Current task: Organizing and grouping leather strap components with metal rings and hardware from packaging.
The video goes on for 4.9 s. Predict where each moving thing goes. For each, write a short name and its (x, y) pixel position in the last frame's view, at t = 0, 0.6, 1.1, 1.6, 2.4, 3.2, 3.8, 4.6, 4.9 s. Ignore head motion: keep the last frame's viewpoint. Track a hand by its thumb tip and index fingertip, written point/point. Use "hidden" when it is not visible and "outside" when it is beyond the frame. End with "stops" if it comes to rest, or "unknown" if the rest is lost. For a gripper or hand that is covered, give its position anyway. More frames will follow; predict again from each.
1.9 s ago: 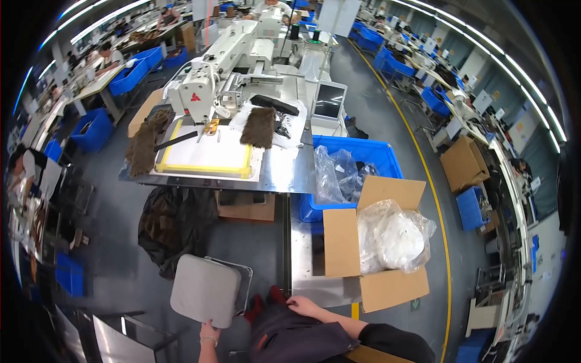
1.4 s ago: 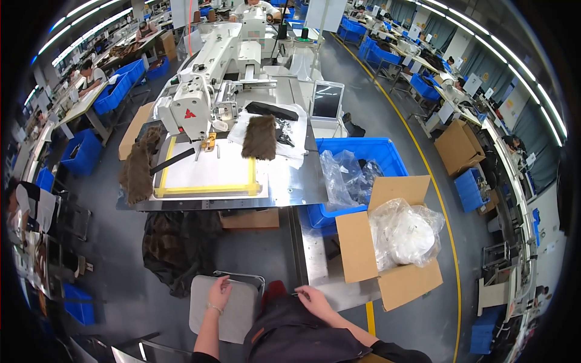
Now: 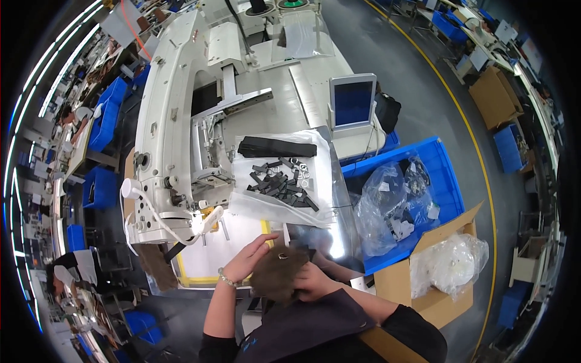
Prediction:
brown fur panel with strap and buckle: (279, 272) (287, 273) (324, 286) (365, 315) (381, 317) hidden hidden hidden hidden
pile of short black leather straps: (280, 186) (280, 186) (280, 186) (280, 186) (280, 186) (280, 186) (276, 198) (286, 212) (286, 212)
left hand: (274, 250)/(274, 229) (279, 279)/(300, 239) (320, 301)/(350, 270) (376, 321)/(395, 307) (415, 283)/(430, 281) (279, 246)/(282, 241) (298, 216)/(301, 204) (304, 169)/(306, 166) (303, 164)/(303, 162)
right hand: (298, 293)/(285, 286) (286, 292)/(281, 277) (312, 312)/(317, 302) (363, 320)/(370, 314) (378, 312)/(384, 315) (370, 300)/(376, 295) (333, 192)/(335, 189) (318, 197)/(319, 186) (314, 177)/(316, 166)

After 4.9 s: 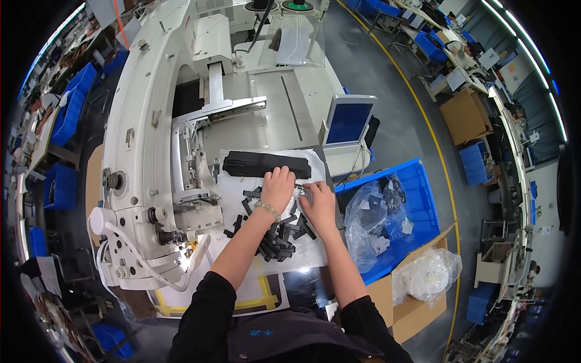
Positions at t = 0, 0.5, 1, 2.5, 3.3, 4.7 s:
pile of short black leather straps: (275, 236) (274, 238) (273, 238) (264, 243) stops
left hand: (291, 183)/(290, 181) (271, 229)/(272, 220) (280, 201)/(277, 194) (250, 261)/(256, 251) (247, 264)/(253, 253) (246, 271)/(252, 258)
right hand: (302, 198)/(306, 187) (299, 198)/(302, 194) (300, 208)/(306, 195) (224, 218)/(222, 207) (235, 201)/(236, 194) (202, 189)/(197, 187)

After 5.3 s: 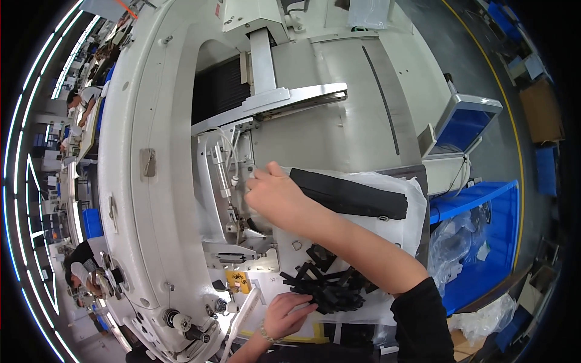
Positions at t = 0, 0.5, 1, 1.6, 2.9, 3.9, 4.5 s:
left hand: (305, 312)/(315, 305) (304, 310)/(314, 306) (305, 312)/(315, 305) (305, 311)/(316, 305) (327, 292)/(318, 263) (324, 257)/(326, 244) (333, 256)/(332, 245)
right hand: (267, 204)/(263, 204) (272, 205)/(267, 204) (266, 213)/(261, 213) (275, 217)/(270, 213) (343, 296)/(338, 287) (380, 265)/(393, 252) (390, 256)/(396, 250)

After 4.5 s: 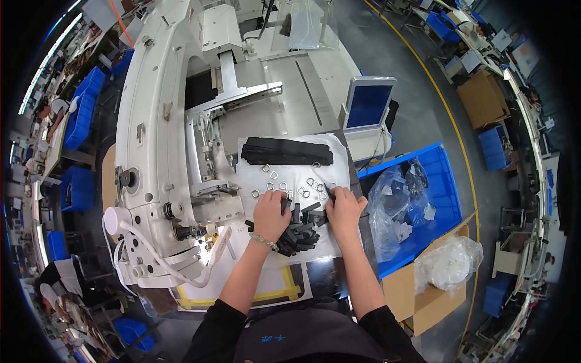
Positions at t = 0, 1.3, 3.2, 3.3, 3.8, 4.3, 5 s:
clear plastic bag of wrapped hardware: (426, 271) (426, 271) (417, 266) (426, 265) (422, 269) (416, 273) (402, 272)
left hand: (285, 209)/(283, 197) (326, 200)/(323, 193) (420, 282)/(429, 283) (420, 278)/(428, 278) (406, 273)/(409, 268) (393, 270)/(392, 268) (393, 287)/(390, 285)
right hand: (332, 201)/(335, 194) (333, 187)/(337, 184) (401, 275)/(402, 271) (395, 281)/(398, 275) (407, 300)/(407, 298) (411, 306)/(409, 307) (399, 270)/(396, 268)

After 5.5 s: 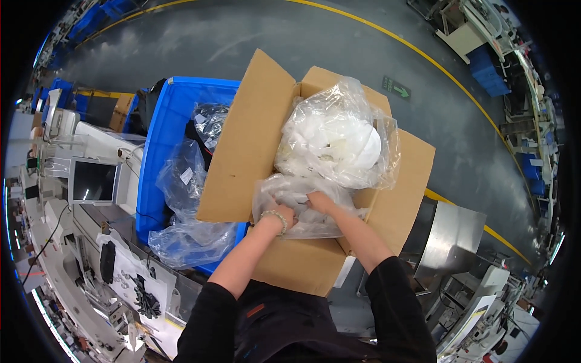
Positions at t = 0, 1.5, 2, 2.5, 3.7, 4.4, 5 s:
clear plastic bag of wrapped hardware: (304, 207) (317, 209) (299, 228) stops
white wrapping sheet for metal rings: hidden (308, 191) (320, 211) (348, 208) (152, 303) (119, 288) (149, 295)
left hand: (295, 222)/(292, 219) (291, 214)/(288, 191) (285, 213)/(292, 174) (295, 240)/(313, 234) (144, 310)/(142, 293) (120, 291)/(119, 280) (132, 297)/(131, 282)
right hand: (308, 205)/(305, 197) (310, 176)/(311, 167) (331, 191)/(317, 191) (364, 174)/(350, 170) (149, 303)/(148, 290) (104, 288)/(99, 272) (161, 296)/(147, 285)

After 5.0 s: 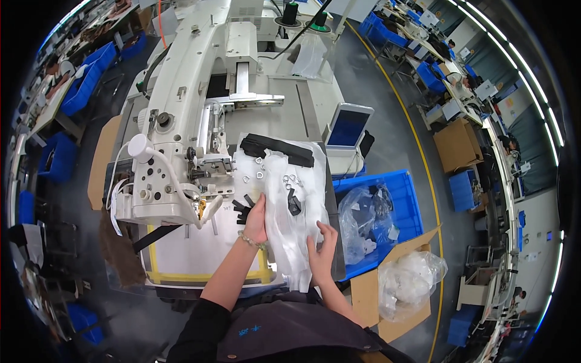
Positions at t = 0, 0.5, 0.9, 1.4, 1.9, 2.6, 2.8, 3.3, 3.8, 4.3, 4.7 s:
white wrapping sheet for metal rings: (292, 221) (286, 207) (275, 185) (261, 168) (250, 157) (249, 158) (248, 159) (229, 163) (231, 165) (234, 140) (241, 150)
batch of silver metal rings: hidden hidden hidden hidden (270, 165) (283, 177) (284, 174) (286, 177) (286, 177) (286, 177) hidden
left hand: (259, 193)/(278, 190) (268, 174)/(290, 175) (267, 176)/(271, 174) (255, 147)/(259, 143) (248, 118)/(252, 114) (248, 101)/(253, 99) (243, 101)/(241, 94) (232, 96)/(223, 84) (223, 91)/(225, 81) (173, 80)/(193, 74) (162, 81)/(182, 76)
right hand: (311, 238)/(323, 223) (276, 199)/(283, 184) (290, 179)/(284, 174) (266, 168)/(260, 162) (259, 171)/(256, 166) (282, 171)/(268, 168) (289, 173)/(274, 166) (267, 198)/(262, 192) (266, 206)/(270, 190) (282, 196)/(277, 188) (298, 177)/(287, 165)

